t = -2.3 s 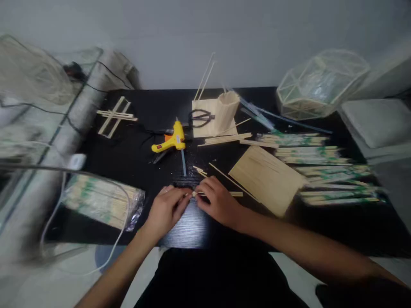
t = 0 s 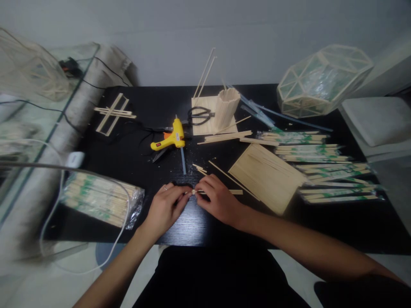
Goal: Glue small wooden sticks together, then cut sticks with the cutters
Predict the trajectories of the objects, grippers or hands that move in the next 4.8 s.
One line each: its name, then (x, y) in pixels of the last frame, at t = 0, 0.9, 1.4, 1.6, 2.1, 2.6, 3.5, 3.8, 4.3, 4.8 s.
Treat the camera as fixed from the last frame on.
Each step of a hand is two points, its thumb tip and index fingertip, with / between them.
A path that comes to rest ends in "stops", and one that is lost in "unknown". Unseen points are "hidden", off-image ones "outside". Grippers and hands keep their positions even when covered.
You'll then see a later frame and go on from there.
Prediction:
right hand: (197, 192)/(195, 195) (197, 192)/(195, 195) (197, 192)/(195, 195) (197, 192)/(195, 195) (197, 192)/(196, 195) (198, 192)/(195, 195) (198, 191)/(195, 195) (198, 191)/(195, 195) (196, 192)/(196, 195) (211, 196)/(204, 196)

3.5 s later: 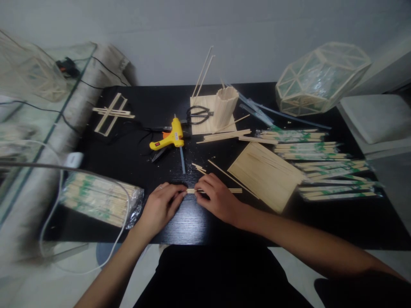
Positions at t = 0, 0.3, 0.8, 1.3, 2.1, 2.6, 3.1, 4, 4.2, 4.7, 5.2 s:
yellow hot glue gun: (173, 137) (173, 137) (173, 137) (173, 137) (173, 137) (173, 137) (173, 137) (175, 135) (175, 135) (175, 135) (156, 132)
glued pair of wooden sticks: (212, 191) (212, 191) (211, 191) (208, 194) (277, 152) (275, 159) (272, 156) hidden hidden hidden hidden
long thin wooden stick: (217, 139) (217, 139) (217, 139) (217, 139) (217, 139) (217, 139) (217, 139) (213, 146) (212, 150) (209, 152) (205, 153)
left hand: (185, 194)/(187, 192) (185, 194)/(187, 191) (185, 193)/(187, 191) (185, 194)/(186, 188) (185, 193)/(187, 189) (185, 193)/(187, 190) (182, 187)/(183, 186) (168, 152)/(165, 135) (170, 151)/(168, 135) (166, 147)/(168, 137) (161, 145)/(152, 130)
right hand: (197, 190)/(194, 195) (197, 190)/(194, 195) (195, 191)/(195, 194) (210, 195)/(204, 195) (282, 153)/(277, 151) (276, 158)/(268, 157) (268, 164)/(267, 158) (216, 143)/(212, 146) (216, 146)/(214, 150) (221, 148)/(212, 153) (213, 149)/(207, 156)

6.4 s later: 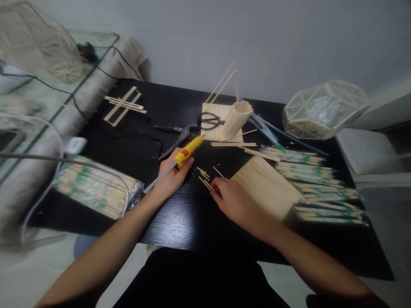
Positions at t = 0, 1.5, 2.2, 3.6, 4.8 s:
yellow hot glue gun: (187, 151) (188, 157) (190, 159) stops
long thin wooden stick: (212, 191) (219, 201) (212, 190) (210, 187) (209, 187)
left hand: (192, 159)/(190, 157) (193, 162)/(191, 162) (198, 165)/(195, 163) (199, 168)/(197, 168) (199, 168)/(196, 171)
right hand: (213, 190)/(212, 193) (207, 183)/(208, 183) stops

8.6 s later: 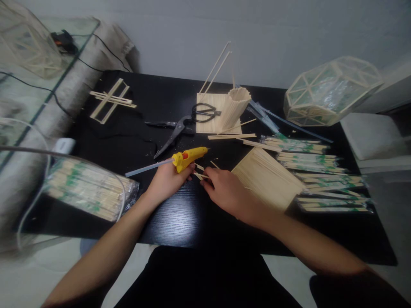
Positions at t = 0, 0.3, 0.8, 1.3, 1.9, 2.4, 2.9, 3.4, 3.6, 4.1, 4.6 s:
yellow hot glue gun: (188, 157) (188, 157) (188, 157) (188, 157) (188, 158) (181, 153) (160, 150) (159, 148) (161, 149) stops
long thin wooden stick: (205, 182) (205, 182) (205, 182) (205, 182) (205, 182) (205, 185) (212, 194) (212, 194) (212, 194) (212, 194) (204, 187)
long thin wooden stick: (206, 174) (206, 174) (206, 174) (206, 174) (206, 174) (205, 171) (207, 171) (211, 179) (210, 178) (208, 181) (208, 183)
left hand: (195, 165)/(194, 167) (195, 165)/(193, 167) (195, 165)/(193, 167) (195, 165)/(193, 167) (195, 165)/(193, 168) (190, 161)/(187, 164) (176, 155)/(173, 160) (170, 150)/(171, 161) stops
right hand: (204, 180)/(205, 181) (203, 180)/(205, 181) (203, 181)/(204, 182) (203, 181)/(204, 182) (203, 181)/(204, 182) (201, 182)/(202, 183) (211, 166)/(205, 172) (204, 180)/(205, 181) (205, 177)/(204, 178) (207, 180)/(205, 179) (201, 183)/(201, 181)

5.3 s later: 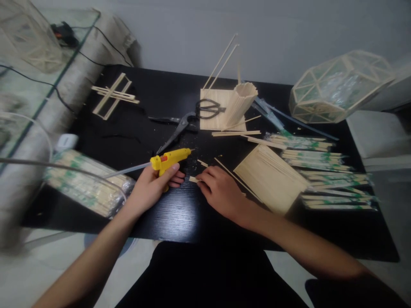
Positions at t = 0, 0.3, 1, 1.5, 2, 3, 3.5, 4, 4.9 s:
yellow hot glue gun: (169, 160) (173, 162) (170, 163) (156, 166) (163, 177) (169, 178) (158, 171) (158, 172) (166, 177)
long thin wooden stick: (214, 185) (215, 184) (216, 184) (216, 184) (212, 183) (212, 182) (213, 182) (200, 176) (205, 177)
left hand: (182, 164)/(182, 171) (186, 168)/(186, 170) (184, 169)/(182, 169) (168, 173)/(166, 177) (168, 183)/(168, 184) (172, 181)/(165, 190) (165, 172)/(166, 186) (164, 173)/(167, 184) (172, 180)/(175, 187)
right hand: (199, 181)/(196, 182) (198, 180)/(195, 182) (198, 180)/(196, 184) (199, 180)/(196, 182) (205, 184)/(202, 182) (207, 179)/(204, 182) (201, 178)/(200, 184) (200, 181)/(199, 183) (208, 179)/(203, 165)

